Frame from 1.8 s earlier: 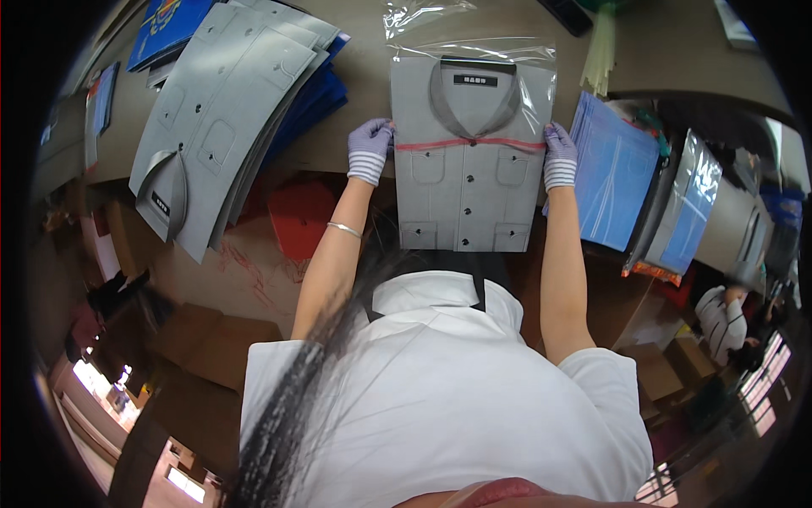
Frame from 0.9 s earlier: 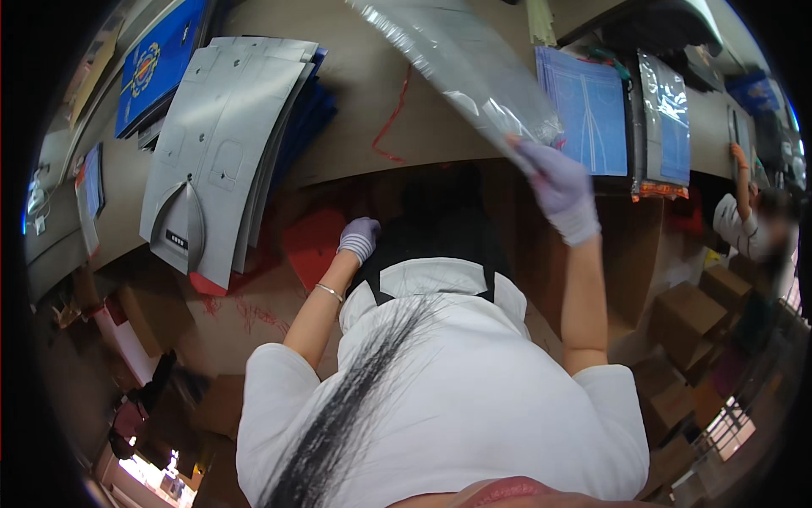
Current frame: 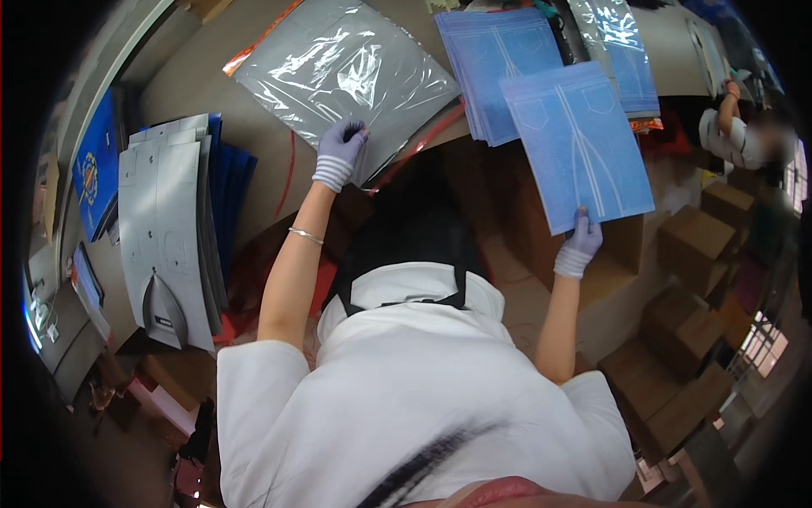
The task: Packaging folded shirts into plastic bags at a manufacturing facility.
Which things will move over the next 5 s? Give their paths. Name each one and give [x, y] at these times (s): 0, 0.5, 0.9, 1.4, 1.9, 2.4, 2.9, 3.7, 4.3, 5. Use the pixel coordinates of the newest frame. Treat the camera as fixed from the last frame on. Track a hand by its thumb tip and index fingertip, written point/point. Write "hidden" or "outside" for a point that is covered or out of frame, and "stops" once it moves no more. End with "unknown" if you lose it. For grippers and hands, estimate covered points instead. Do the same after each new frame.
grey paper shirt: [349, 89] [335, 79] [329, 104] [340, 107] [338, 106] [335, 111] [323, 115] [591, 79] [617, 63] [615, 53]
clear plastic bag with orange header: [345, 86] [336, 83] [333, 102] [343, 106] [341, 105] [337, 110] [324, 115] [583, 76] [616, 63] [614, 51]
blue paper jeans: [577, 144] [413, 154] [344, 86] [308, 97] [310, 99] [309, 106] [302, 103] [589, 53] hidden hidden
thin red plastic strip: [289, 171] [289, 171] [289, 171] [289, 171] [289, 171] [289, 171] [284, 161] [277, 149] [378, 141] [484, 69]
thin red plastic strip: hidden hidden hidden hidden [378, 161] [507, 143] [448, 189] hidden hidden hidden
left hand: [367, 135]/[364, 131] [361, 136]/[357, 130] [357, 147]/[356, 140] [339, 151]/[336, 145] [321, 203]/[336, 202] [313, 204]/[320, 202] [282, 198]/[305, 172] [336, 194]/[330, 165] [444, 147]/[448, 136] [502, 47]/[507, 38]
right hand: [578, 206]/[573, 202] [457, 191]/[455, 187] [376, 145]/[381, 139] [372, 146]/[372, 139] [339, 205]/[334, 195] [523, 146]/[530, 145] [368, 193]/[361, 191] [666, 168]/[670, 150] [596, 67]/[598, 51] unknown

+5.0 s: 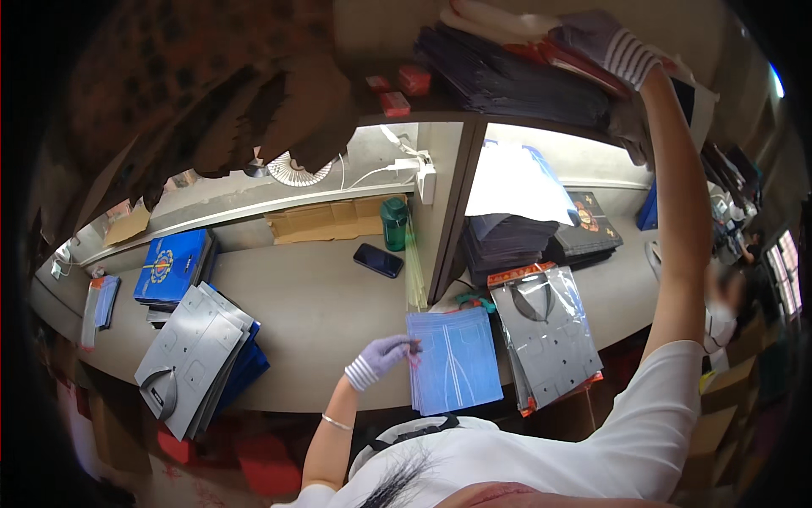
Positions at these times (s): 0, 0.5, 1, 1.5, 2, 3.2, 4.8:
bundle of clear plastic bags: [552, 41] [526, 44] [433, 323] [331, 406] [343, 364] [330, 363] [342, 334]
grey paper shirt: [190, 358] [190, 358] [190, 358] [190, 358] [190, 358] [190, 358] [181, 379]
thin red plastic strip: [414, 358] [431, 343] stops
left hand: [408, 349]/[418, 341] [459, 295]/[472, 261] [368, 324]/[378, 310] [289, 398]/[296, 385] [325, 353]/[325, 356] [277, 388]/[282, 387] [227, 382]/[237, 378]
right hand: [568, 30]/[565, 22] [585, 90]/[580, 58] [397, 386]/[393, 381] [310, 361]/[305, 336] [325, 343]/[330, 340] [355, 293]/[353, 287] [254, 304]/[253, 293]

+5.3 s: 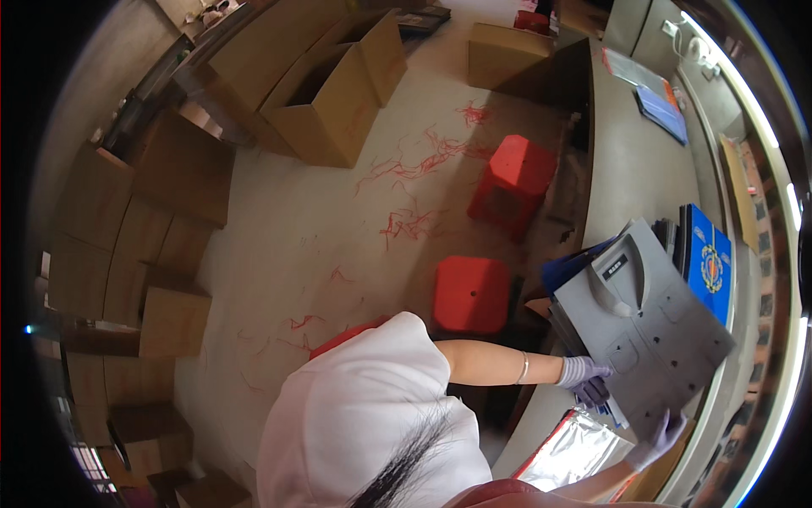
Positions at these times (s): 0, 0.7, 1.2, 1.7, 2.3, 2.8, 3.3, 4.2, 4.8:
grey paper shirt: [644, 333] outside outside outside outside outside [478, 495] [473, 495] [492, 456]
clear plastic bag with orange header: hidden [583, 479] [583, 479] [572, 483] [572, 487] [582, 500] [580, 504] [583, 506] [572, 491]
left hand: [609, 370]/[607, 386] [561, 410]/[585, 391] [556, 438]/[571, 430] [542, 460]/[541, 459] [549, 470]/[550, 468] [598, 478]/[599, 475] [552, 489]/[567, 485] [553, 459]/[558, 460] [563, 442]/[563, 434]
right hand: [671, 413]/[674, 410] outside outside outside [358, 500]/[356, 506] outside outside [429, 503]/[427, 500] outside

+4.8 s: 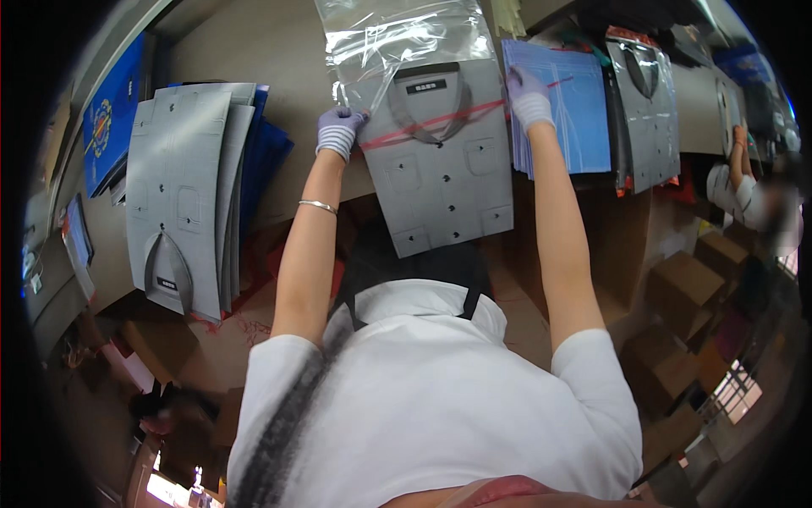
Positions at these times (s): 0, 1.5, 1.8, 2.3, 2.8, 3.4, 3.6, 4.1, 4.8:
grey paper shirt: [441, 163] [491, 126] [417, 89] [408, 80] [408, 80] [408, 80] [408, 80] [389, 88] [368, 100]
clear plastic bag with orange header: [412, 61] [476, 147] [419, 101] [415, 86] [428, 84] [411, 88] [403, 83] [389, 95] [358, 109]
blue paper jeans: [567, 108] [567, 108] [567, 108] [567, 136] [655, 276] [478, 215] [475, 221] [530, 260] [486, 177]
left hand: [365, 111]/[357, 116] [407, 289]/[411, 288] [411, 240]/[415, 242] [415, 148]/[415, 138] [426, 119]/[426, 117] [445, 131]/[442, 126] [431, 131]/[430, 127] [428, 124]/[427, 121] [404, 153]/[404, 149]
right hand: [508, 74]/[512, 67] [546, 214]/[549, 189] [459, 173]/[444, 159] [560, 183]/[553, 188] [629, 326]/[628, 317] [450, 261]/[439, 258] [454, 275]/[444, 277] [608, 287]/[595, 280] [575, 187]/[568, 181]

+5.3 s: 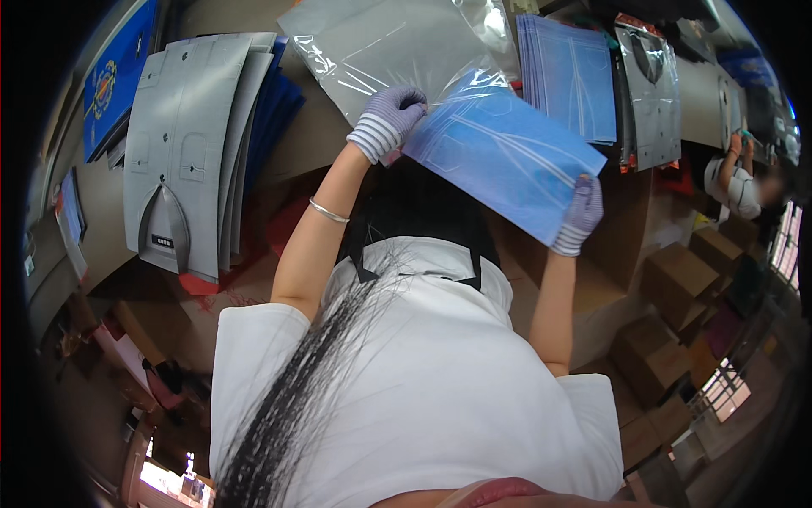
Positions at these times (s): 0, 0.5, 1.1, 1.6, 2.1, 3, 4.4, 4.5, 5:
grey paper shirt: [387, 57] [405, 56] [398, 44] [402, 85] [407, 89] [379, 96] [681, 92] [674, 93] [664, 86]
clear plastic bag with orange header: [387, 57] [410, 60] [401, 47] [399, 80] [397, 91] [373, 95] [687, 92] [677, 92] [667, 89]
blue paper jeans: [501, 155] [592, 156] [500, 145] [379, 52] [382, 73] [359, 77] [687, 110] [678, 105] [679, 98]
grey paper shirt: [181, 152] [181, 152] [181, 152] [181, 152] [181, 152] [181, 152] [181, 152] [181, 152] [167, 104]
left hand: [424, 107]/[421, 106] [452, 87]/[449, 85] [450, 74]/[448, 72] [427, 110]/[429, 105] [371, 179]/[388, 177] [346, 176]/[368, 171] [394, 162]/[396, 155] [344, 155]/[339, 145] [192, 131]/[180, 96]
right hand: [582, 178]/[579, 172] [616, 250]/[622, 238] [542, 209]/[536, 202] [426, 102]/[422, 97] [406, 176]/[399, 167] [511, 201]/[503, 191] [654, 68]/[655, 67] [641, 61]/[641, 59] [533, 68]/[515, 65]

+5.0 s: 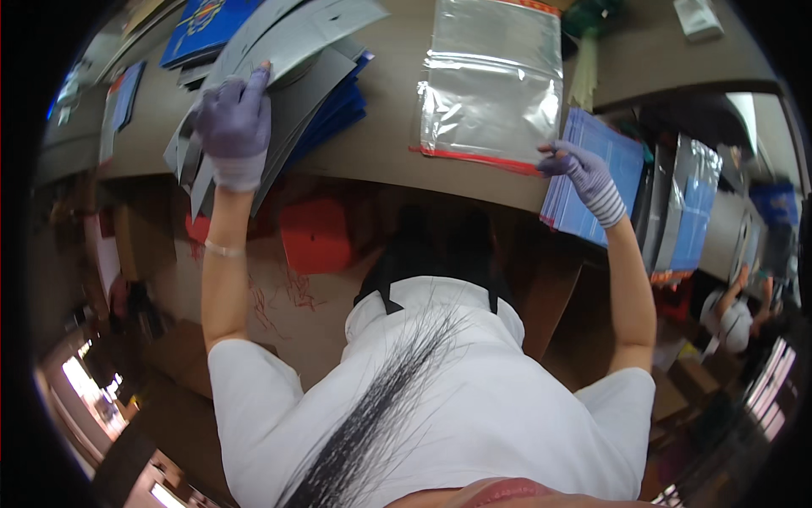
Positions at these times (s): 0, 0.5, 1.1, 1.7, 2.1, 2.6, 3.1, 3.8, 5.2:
grey paper shirt: [260, 63] [623, 202] [558, 220] [561, 282] [515, 229] [513, 232] [492, 202] [480, 175] [473, 120]
clear plastic bag with orange header: [492, 76] [487, 93] [477, 78] [492, 82] [495, 82] [492, 87] [491, 91] [492, 109] [470, 113]
left hand: [269, 97]/[275, 63] [474, 155]/[480, 146] [478, 127]/[470, 128] [477, 88]/[474, 84] [476, 126]/[478, 105] [428, 126]/[428, 121] [434, 113]/[437, 117] [422, 138]/[418, 140] [452, 189]/[451, 184]
right hand: [562, 159]/[549, 152] [611, 281]/[624, 273] [563, 327]/[572, 319] [586, 363]/[592, 352] [555, 294]/[559, 283] [545, 306]/[550, 292] [487, 276]/[482, 276] [553, 167]/[557, 166] [574, 228]/[562, 237]

